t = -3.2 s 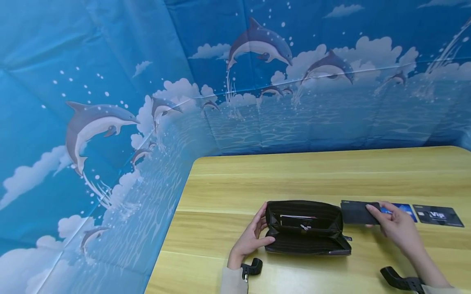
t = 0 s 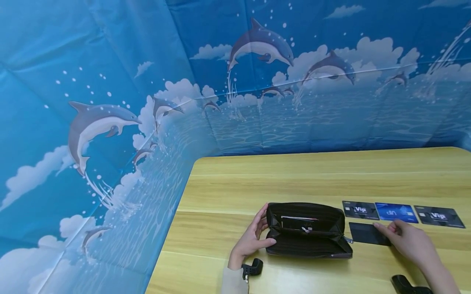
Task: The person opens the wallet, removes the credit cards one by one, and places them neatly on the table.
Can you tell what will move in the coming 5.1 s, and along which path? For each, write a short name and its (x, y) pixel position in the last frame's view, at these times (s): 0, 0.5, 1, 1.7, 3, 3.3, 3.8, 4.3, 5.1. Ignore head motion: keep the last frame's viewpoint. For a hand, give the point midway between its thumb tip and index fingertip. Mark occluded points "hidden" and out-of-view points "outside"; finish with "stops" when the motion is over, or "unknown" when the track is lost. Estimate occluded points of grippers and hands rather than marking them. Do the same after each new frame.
right hand: (390, 228) (367, 209) (323, 218) (321, 226) (322, 225) (322, 224) (322, 223) stops

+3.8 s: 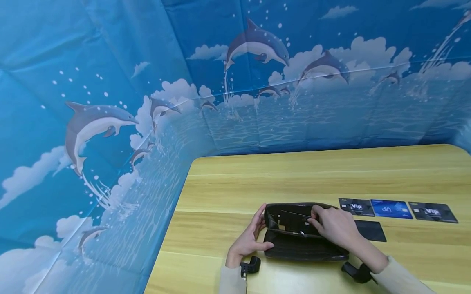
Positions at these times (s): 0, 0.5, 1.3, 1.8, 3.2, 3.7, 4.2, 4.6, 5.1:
glossy black VIP card: (297, 221) (297, 220) (299, 219) (301, 218) (304, 218) (302, 218) (307, 216) (320, 207) (369, 203)
right hand: (319, 220) (317, 220) (318, 217) (320, 214) (322, 210) (320, 213) (323, 209) (341, 201) (392, 196)

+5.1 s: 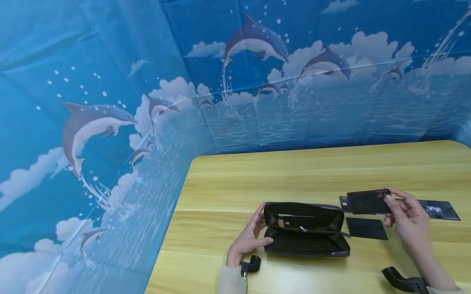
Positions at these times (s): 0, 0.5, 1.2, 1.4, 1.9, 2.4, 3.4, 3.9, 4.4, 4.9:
glossy black VIP card: (369, 202) (400, 218) (407, 231) stops
right hand: (393, 194) (426, 209) (436, 222) (430, 222) (437, 229) (438, 232) (439, 234) (441, 230) (442, 231) (422, 222)

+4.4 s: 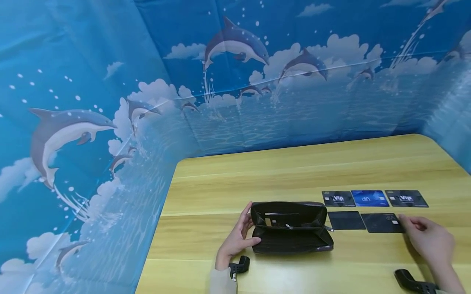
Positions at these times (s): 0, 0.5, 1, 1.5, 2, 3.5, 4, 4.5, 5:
right hand: (414, 219) (396, 211) (345, 197) (310, 198) (295, 215) (301, 215) stops

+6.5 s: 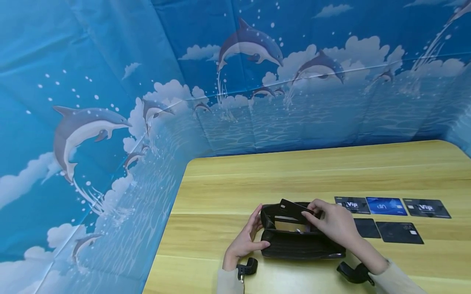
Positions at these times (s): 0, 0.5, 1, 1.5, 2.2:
black VIP card with silver chip: (296, 211) (298, 209) (303, 207) (322, 202) (374, 200)
right hand: (313, 214) (314, 210) (320, 205) (339, 196) (394, 199)

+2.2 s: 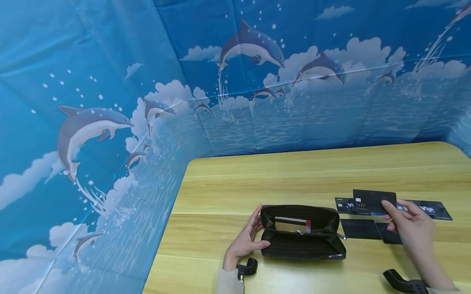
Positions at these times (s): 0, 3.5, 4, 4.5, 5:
black VIP card with silver chip: (375, 202) (445, 241) stops
right hand: (395, 200) outside (387, 191) (306, 213) (304, 225)

